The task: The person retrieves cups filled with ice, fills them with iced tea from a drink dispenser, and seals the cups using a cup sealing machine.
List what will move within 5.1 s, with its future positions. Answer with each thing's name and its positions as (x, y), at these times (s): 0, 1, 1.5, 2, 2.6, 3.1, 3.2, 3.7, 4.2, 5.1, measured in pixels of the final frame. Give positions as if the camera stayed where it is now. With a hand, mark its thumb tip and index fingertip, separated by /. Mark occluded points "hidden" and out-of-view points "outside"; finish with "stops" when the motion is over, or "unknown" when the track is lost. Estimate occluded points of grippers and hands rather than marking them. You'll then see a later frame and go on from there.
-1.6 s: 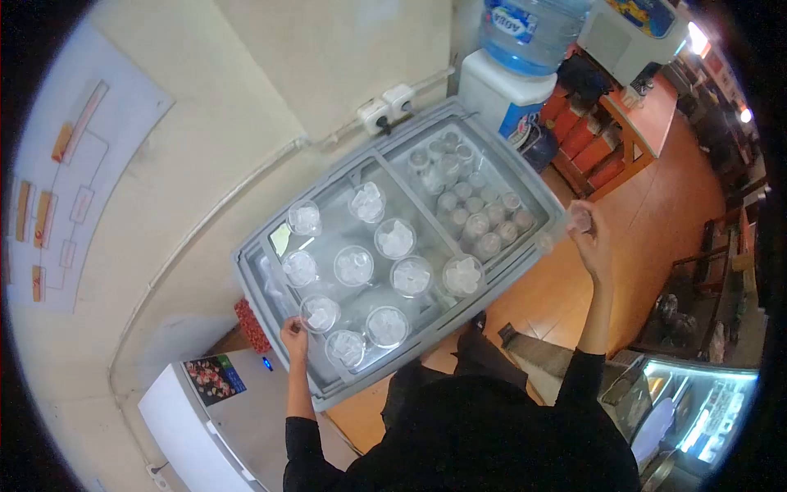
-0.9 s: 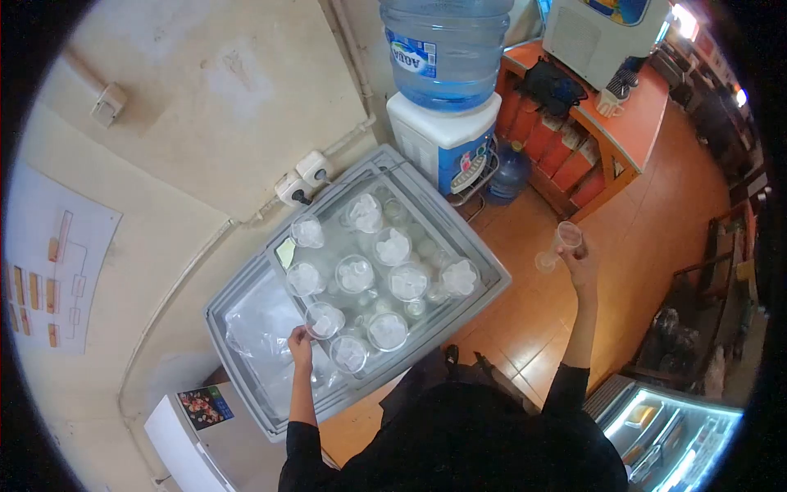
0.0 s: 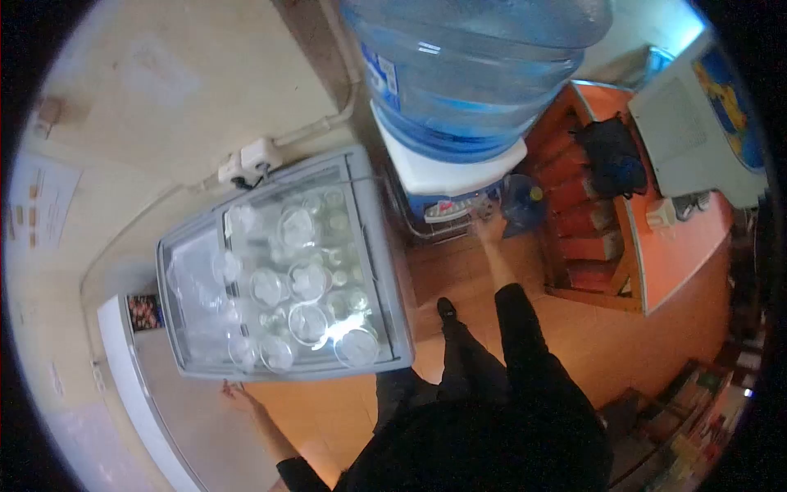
clear plastic pouring cup: (484, 209) (477, 205) (479, 202) (480, 203) (479, 204) (478, 205) (479, 207) (445, 231) (302, 219) (376, 231)
left hand: (229, 380)/(226, 376) (297, 377)/(302, 380) stops
right hand: (474, 208)/(488, 200) (467, 199)/(476, 198) (469, 198)/(478, 194) (467, 198)/(478, 192) (469, 198)/(477, 195) (466, 200)/(477, 191) (468, 200)/(480, 189) (437, 236)/(448, 216) (313, 229)/(294, 206) (365, 242)/(374, 214)

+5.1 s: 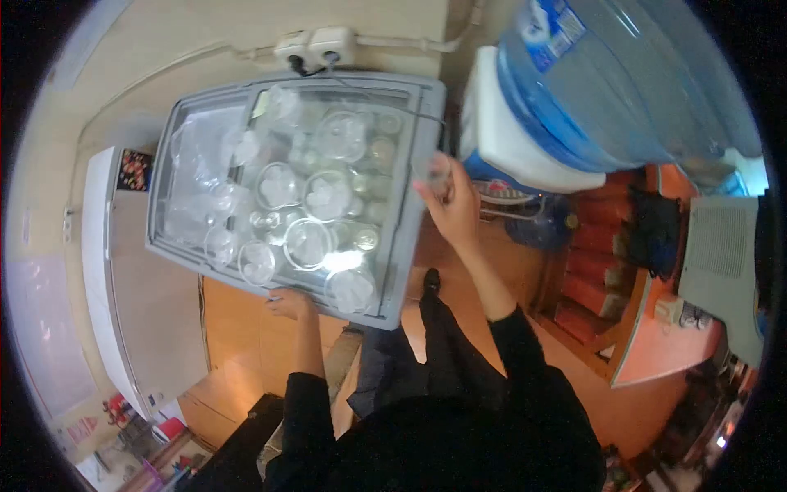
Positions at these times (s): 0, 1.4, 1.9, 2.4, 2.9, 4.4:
clear plastic pouring cup: (435, 178) (528, 202) (531, 203) (531, 202) (528, 204) (281, 98)
right hand: (419, 185)/(440, 160) (522, 191)/(535, 194) (521, 193)/(534, 194) (522, 192)/(537, 192) (518, 194)/(531, 198) (291, 103)/(283, 78)

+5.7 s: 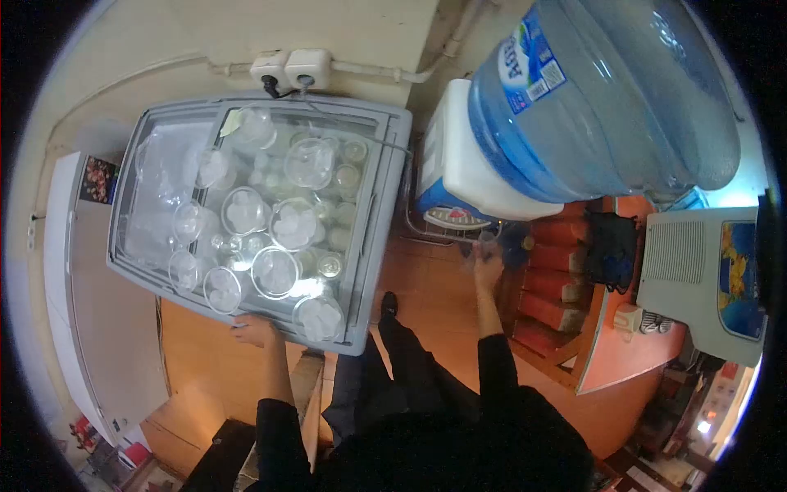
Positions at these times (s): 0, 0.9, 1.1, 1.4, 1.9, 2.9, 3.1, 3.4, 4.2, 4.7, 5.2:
clear plastic pouring cup: (484, 247) (486, 235) (486, 233) (486, 233) (487, 233) (486, 235) (486, 233) (474, 239) (253, 206) (240, 197) (429, 235)
right hand: (475, 242)/(488, 244) (480, 224)/(493, 223) (481, 222)/(494, 220) (481, 221)/(496, 219) (480, 223)/(497, 219) (480, 221)/(495, 221) (476, 223)/(491, 220) (469, 234)/(486, 227) (260, 223)/(244, 192) (250, 210)/(226, 193) (415, 237)/(436, 217)

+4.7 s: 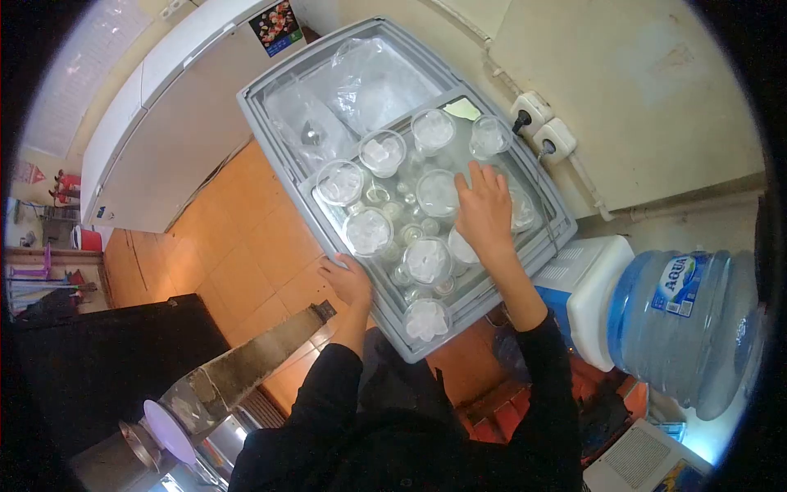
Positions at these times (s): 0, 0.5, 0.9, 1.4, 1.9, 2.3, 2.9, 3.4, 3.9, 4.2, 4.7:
clear plastic pouring cup: (467, 191) (546, 328) (546, 347) (546, 345) (547, 343) (548, 343) (548, 344) (537, 347) (509, 195) (460, 136) (450, 117)
right hand: (463, 205)/(461, 176) (540, 323)/(556, 320) (550, 337)/(554, 343) (553, 335)/(557, 343) (550, 330)/(552, 349) (552, 329)/(561, 342) (551, 335)/(554, 342) (536, 338)/(547, 342) (494, 203)/(522, 182) (454, 145)/(467, 121) (450, 120)/(450, 109)

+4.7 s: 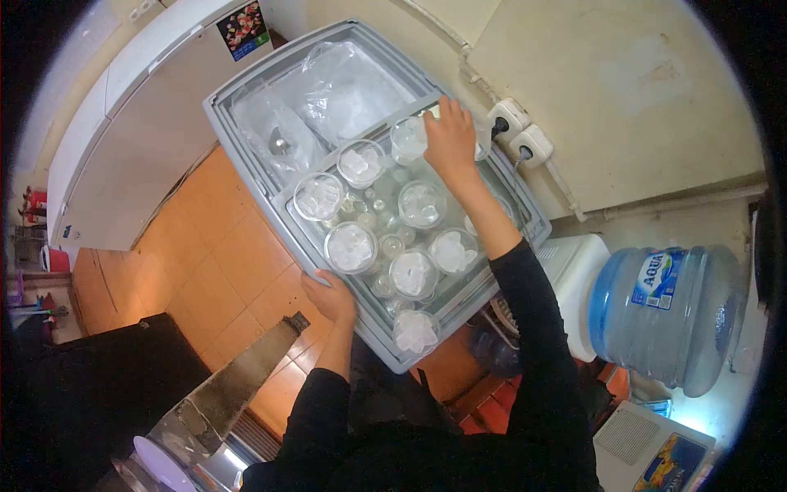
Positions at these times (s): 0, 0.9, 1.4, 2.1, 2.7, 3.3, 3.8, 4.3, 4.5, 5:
clear plastic pouring cup: (433, 127) (524, 351) (529, 343) (530, 342) (529, 342) (532, 343) (520, 341) (446, 206) (401, 169) (390, 151)
right hand: (433, 130)/(434, 119) (523, 342)/(530, 348) (530, 335)/(538, 337) (530, 333)/(535, 337) (530, 330)/(534, 338) (532, 330)/(536, 336) (519, 335)/(529, 334) (437, 211)/(457, 180) (393, 182)/(404, 154) (391, 162)/(386, 141)

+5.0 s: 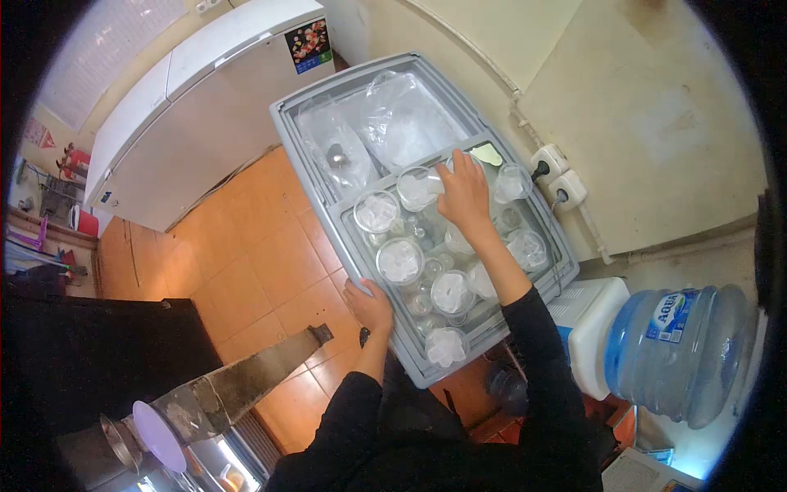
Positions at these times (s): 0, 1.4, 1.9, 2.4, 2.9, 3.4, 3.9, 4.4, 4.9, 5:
clear plastic pouring cup: (448, 180) (542, 379) (542, 377) (546, 380) (549, 379) (547, 378) (535, 378) (503, 280) (402, 205) (400, 201)
right hand: (447, 189)/(445, 170) (542, 370)/(547, 376) (545, 371)/(554, 374) (546, 373)/(553, 376) (548, 369)/(553, 375) (550, 368)/(554, 376) (533, 373)/(545, 373) (485, 291)/(510, 264) (403, 222)/(400, 194) (401, 218)/(396, 191)

